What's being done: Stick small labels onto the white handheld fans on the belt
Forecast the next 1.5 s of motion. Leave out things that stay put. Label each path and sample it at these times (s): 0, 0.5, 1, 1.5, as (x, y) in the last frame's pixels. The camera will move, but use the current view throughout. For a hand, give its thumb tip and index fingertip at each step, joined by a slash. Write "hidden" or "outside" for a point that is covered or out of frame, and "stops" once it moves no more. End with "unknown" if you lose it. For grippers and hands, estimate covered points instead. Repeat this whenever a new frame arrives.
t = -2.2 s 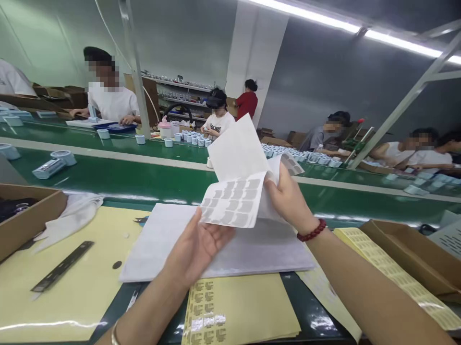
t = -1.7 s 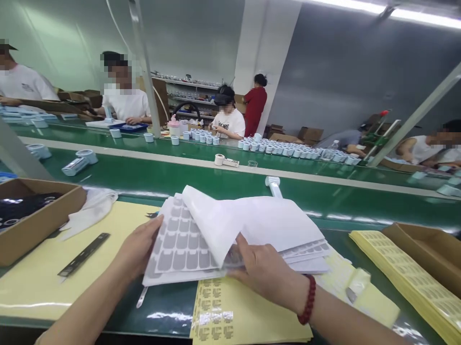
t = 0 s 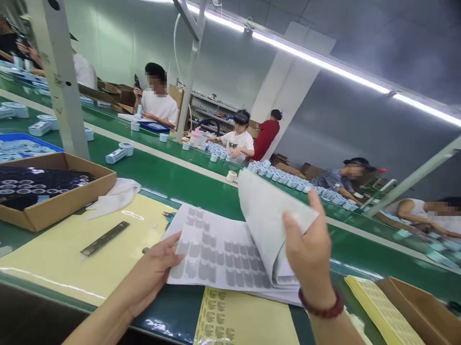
bunch of grey sticker sheets: (241, 244) (248, 243) (245, 252) (253, 252)
left hand: (196, 255)/(195, 230) (188, 238)/(181, 219) (176, 229)/(178, 225) (174, 230)/(181, 227)
right hand: (288, 211)/(310, 191) (310, 195)/(332, 171) (171, 272)/(181, 227) (191, 254)/(193, 220)

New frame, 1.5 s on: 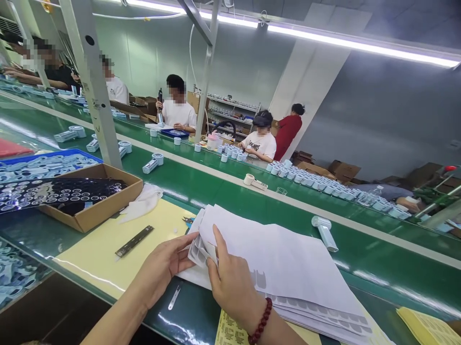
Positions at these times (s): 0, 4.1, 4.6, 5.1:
bunch of grey sticker sheets: (277, 268) (268, 249) (252, 264) (268, 259)
right hand: (210, 264)/(212, 228) (388, 267)/(370, 252) (343, 277)/(345, 269) (269, 267)/(266, 233)

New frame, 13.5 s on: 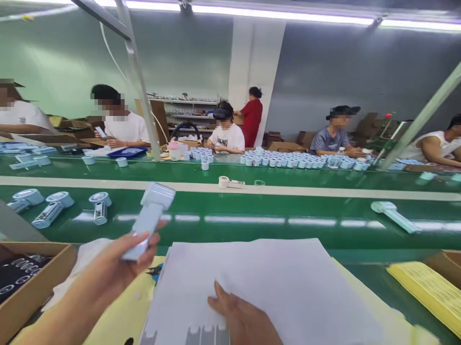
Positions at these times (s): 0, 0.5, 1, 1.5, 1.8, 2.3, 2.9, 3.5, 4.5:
pale blue-white handheld fan: (148, 220) (198, 295) (196, 298) (196, 302) (193, 304) (198, 317) (197, 317) outside (219, 343)
left hand: (148, 238)/(161, 225) (202, 307)/(209, 301) (199, 302)/(207, 294) (202, 300)/(207, 298) (202, 295)/(201, 298) (208, 290)/(208, 291) (204, 291)/(205, 295) outside/(228, 343) (224, 325)/(228, 315)
right hand: (229, 327)/(212, 284) (247, 336)/(252, 293) (259, 338)/(253, 296) (259, 327)/(256, 289) (259, 342)/(259, 287) outside/(229, 284) outside/(227, 283) outside outside

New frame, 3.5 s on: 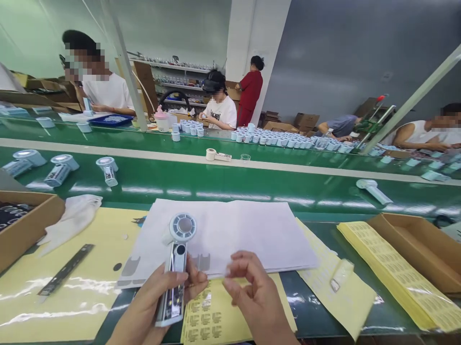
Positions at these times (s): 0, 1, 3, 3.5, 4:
pale blue-white handheld fan: (176, 266) (188, 261) (198, 179) stops
pale blue-white handheld fan: (108, 170) (108, 170) (126, 171) (137, 204) (169, 239)
left hand: (191, 268)/(194, 259) (190, 246)/(197, 245) (137, 169)/(131, 170) (149, 198)/(176, 207) (179, 230)/(180, 231)
right hand: (225, 278)/(225, 272) (197, 292)/(199, 298) unknown

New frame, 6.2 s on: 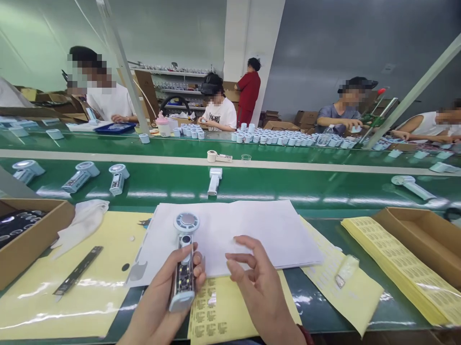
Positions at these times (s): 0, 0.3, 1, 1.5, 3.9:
pale blue-white handheld fan: (184, 261) (193, 291) (200, 275) (196, 257) (232, 180)
pale blue-white handheld fan: (117, 177) (117, 177) (117, 177) (117, 177) (177, 253)
left hand: (192, 252)/(196, 248) (211, 288)/(210, 281) (202, 258)/(203, 254) (191, 242)/(197, 238) (182, 238)/(183, 241)
right hand: (229, 263)/(231, 248) (227, 320)/(225, 325) (209, 305)/(211, 309) (203, 286)/(202, 290) unknown

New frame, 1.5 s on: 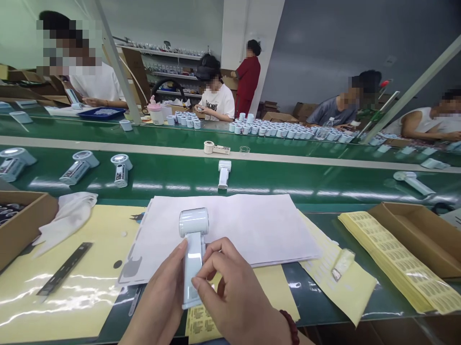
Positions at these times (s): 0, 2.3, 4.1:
pale blue-white handheld fan: (193, 255) (232, 173) (232, 173)
pale blue-white handheld fan: (121, 169) (159, 256) hidden
left hand: (187, 239)/(194, 235) (177, 235)/(179, 238) unknown

